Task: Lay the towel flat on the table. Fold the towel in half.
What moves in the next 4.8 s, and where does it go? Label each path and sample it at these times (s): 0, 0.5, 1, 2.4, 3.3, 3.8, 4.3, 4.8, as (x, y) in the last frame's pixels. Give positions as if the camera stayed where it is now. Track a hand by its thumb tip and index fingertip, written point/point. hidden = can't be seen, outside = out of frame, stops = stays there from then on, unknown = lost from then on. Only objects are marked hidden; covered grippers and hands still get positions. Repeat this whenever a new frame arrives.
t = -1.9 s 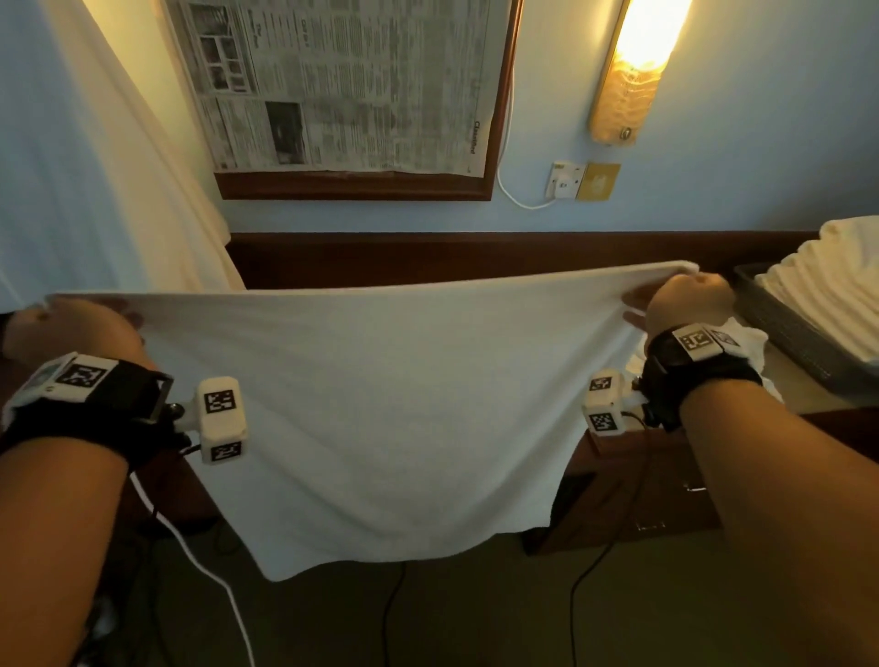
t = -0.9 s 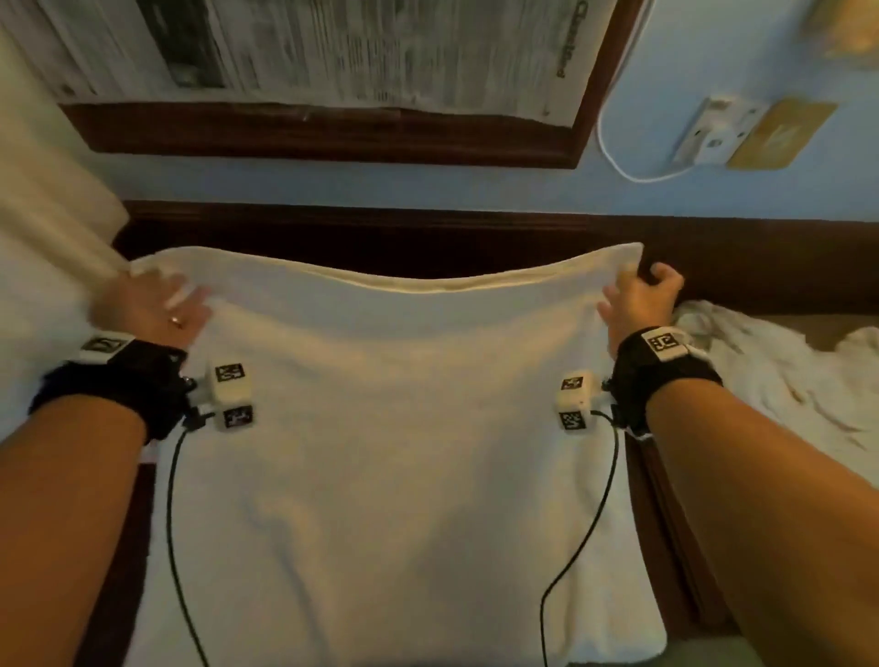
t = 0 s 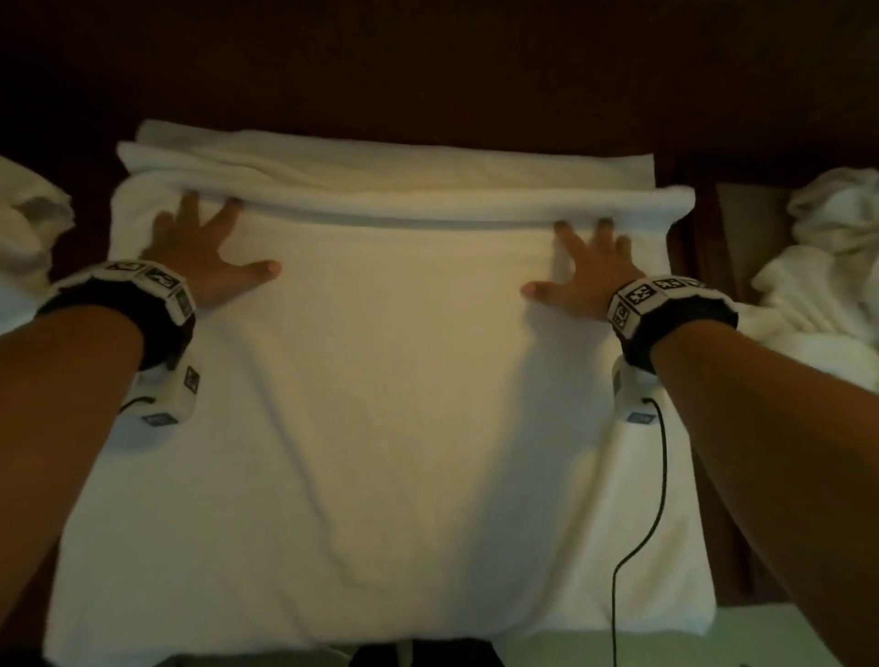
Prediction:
white hotel towel with gold lettering: (391, 392) (396, 397) (401, 360) (387, 420) (392, 450) (407, 347) (402, 341) (387, 427)
left hand: (283, 267)/(232, 196) (280, 463)/(228, 361) (303, 343)/(255, 239) outside/(199, 606) (118, 537)/(156, 536) (143, 321)/(168, 320) (262, 474)/(232, 402) (323, 570)/(305, 475)
right hand: (524, 291)/(561, 225) (552, 486)/(594, 375) (552, 363)/(593, 266) (593, 620)/(586, 576) (696, 560)/(677, 568) (669, 344)/(645, 341) (556, 435)/(585, 376) (458, 559)/(479, 475)

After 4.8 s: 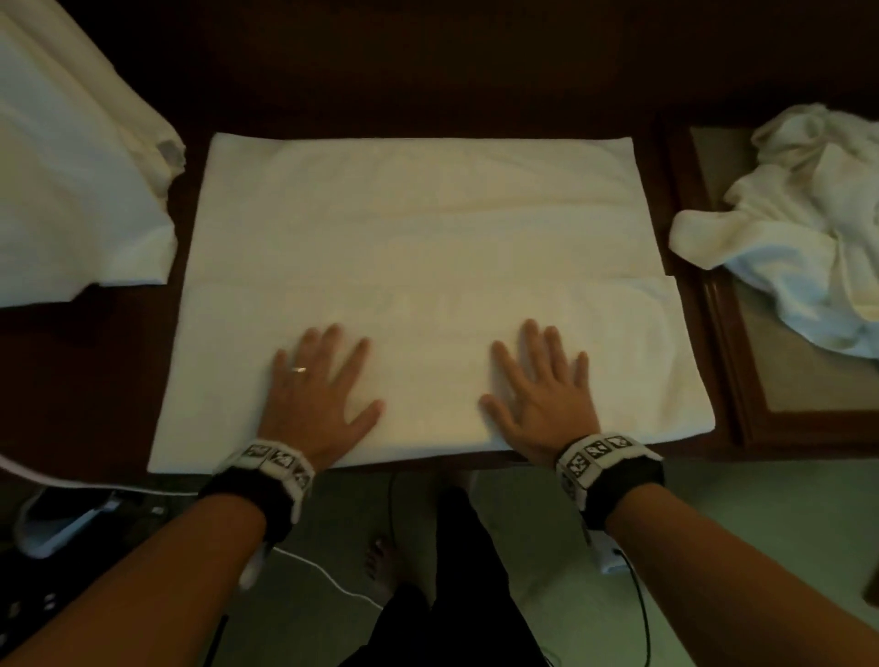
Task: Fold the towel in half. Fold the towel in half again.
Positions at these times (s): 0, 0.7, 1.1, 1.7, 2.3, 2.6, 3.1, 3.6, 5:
white hotel towel with gold lettering: (426, 296) (402, 290) (417, 300) (426, 339) (429, 308) (438, 290) (437, 298) (425, 353) (421, 303)
left hand: (379, 404)/(361, 345) (354, 398)/(328, 342) (353, 380)/(321, 317) (342, 321)/(320, 299) (320, 200)/(312, 159) (314, 181)/(308, 162) (302, 176)/(293, 166) (296, 412)/(296, 372) (345, 386)/(359, 347)
right hand: (485, 395)/(500, 339) (582, 352)/(605, 305) (517, 366)/(537, 312) (546, 306)/(550, 293) (571, 200)/(560, 163) (565, 174)/(565, 150) (611, 173)/(608, 164) (635, 396)/(626, 367) (625, 378)/(585, 326)

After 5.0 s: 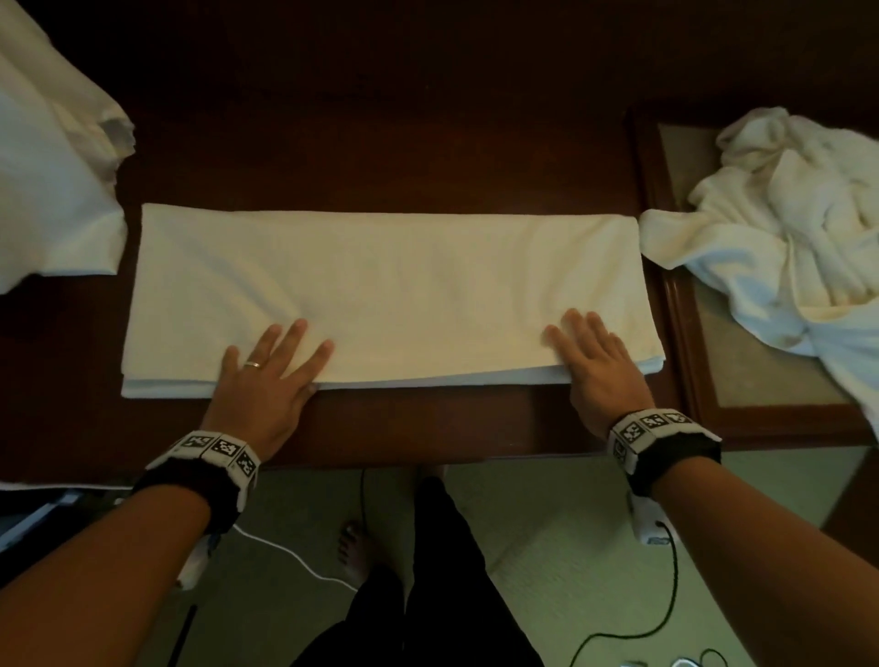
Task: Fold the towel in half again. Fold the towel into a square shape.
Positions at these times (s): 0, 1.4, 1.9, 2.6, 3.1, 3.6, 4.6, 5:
white hotel towel with gold lettering: (389, 300) (354, 317) (358, 319) (422, 286) (558, 240) (538, 269) (538, 272) (533, 279)
left hand: (309, 384)/(325, 344) (308, 385)/(281, 322) (414, 367)/(398, 300) (474, 321)/(434, 285) (449, 284)/(440, 270) (432, 356)/(439, 333) (428, 360)/(452, 336) (472, 320)/(416, 319)
right hand: (588, 376)/(551, 325) (567, 408)/(541, 375) (598, 344)/(618, 319) (645, 210)/(645, 195) (659, 116)/(667, 90) (544, 369)/(533, 342) (586, 401)/(585, 374) (595, 360)/(601, 360)

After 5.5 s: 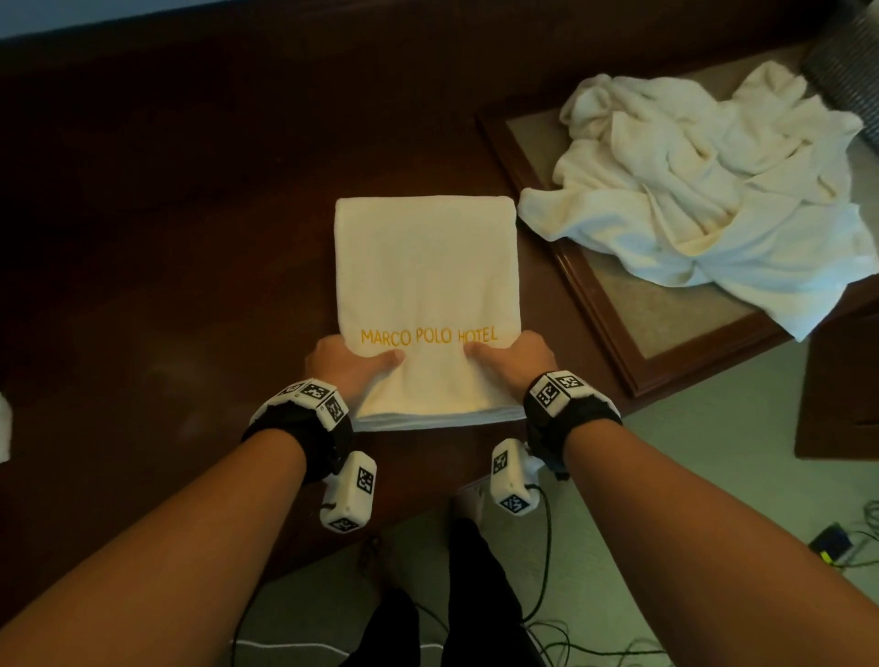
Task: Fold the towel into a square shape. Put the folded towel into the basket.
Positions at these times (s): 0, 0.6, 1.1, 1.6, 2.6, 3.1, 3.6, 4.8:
white hotel towel with gold lettering: (429, 309) (472, 302) (857, 183) outside outside outside outside outside
left hand: (398, 351)/(377, 350) (430, 277)/(390, 267) outside/(794, 88) outside outside outside outside outside
right hand: (464, 342)/(495, 345) (528, 290)/(577, 281) outside outside outside outside outside outside

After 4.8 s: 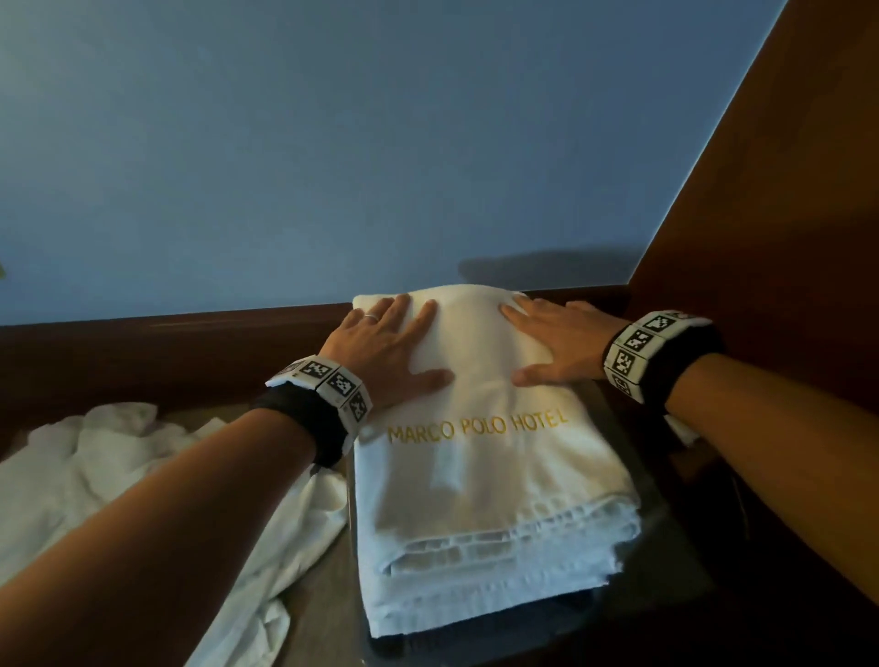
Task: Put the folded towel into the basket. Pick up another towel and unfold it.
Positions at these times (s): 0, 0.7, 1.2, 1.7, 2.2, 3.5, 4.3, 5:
white hotel towel with gold lettering: (481, 413) (473, 424) (461, 439) (457, 444) (449, 435) stops
white hotel towel: (117, 481) (117, 481) (117, 481) (117, 481) (117, 481) (16, 569) outside outside
left hand: (450, 370)/(432, 296) (444, 407)/(424, 323) (460, 517)/(433, 398) (398, 561)/(405, 467) (45, 666)/(62, 638) outside unknown
right hand: (511, 377)/(503, 299) (512, 394)/(505, 347) (492, 492)/(507, 389) (486, 486)/(519, 404) (166, 566)/(201, 549) (55, 450)/(33, 445) unknown

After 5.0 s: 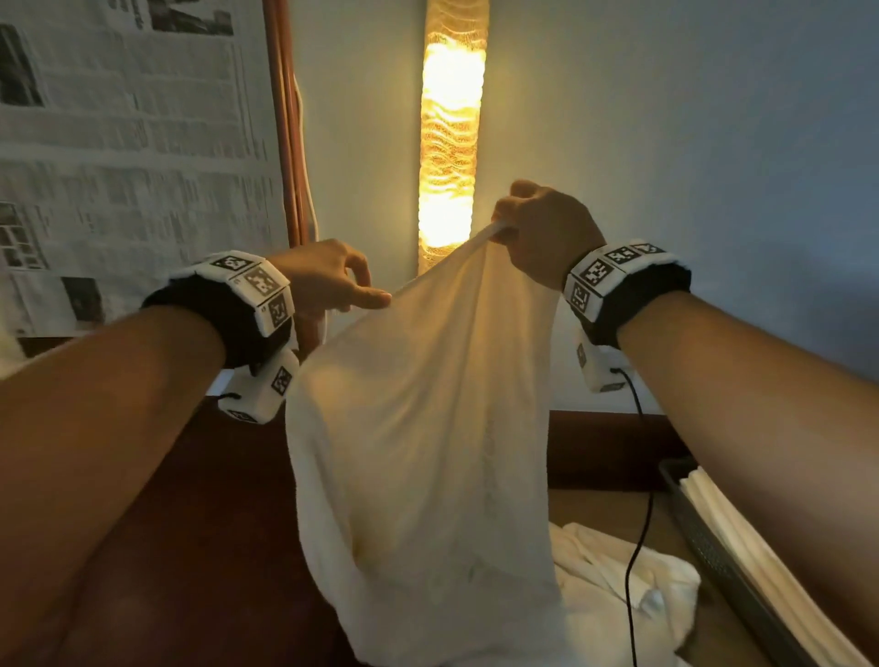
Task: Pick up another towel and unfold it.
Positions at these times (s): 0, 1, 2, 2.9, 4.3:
white hotel towel: (433, 461) (310, 465) (274, 441) (393, 457) outside
left hand: (389, 300)/(369, 295) (278, 269)/(284, 285) (136, 53)/(114, 56) (347, 108)/(381, 145) outside
right hand: (495, 226)/(499, 226) (317, 222)/(306, 212) (387, 344)/(392, 362) (396, 173)/(420, 208) outside

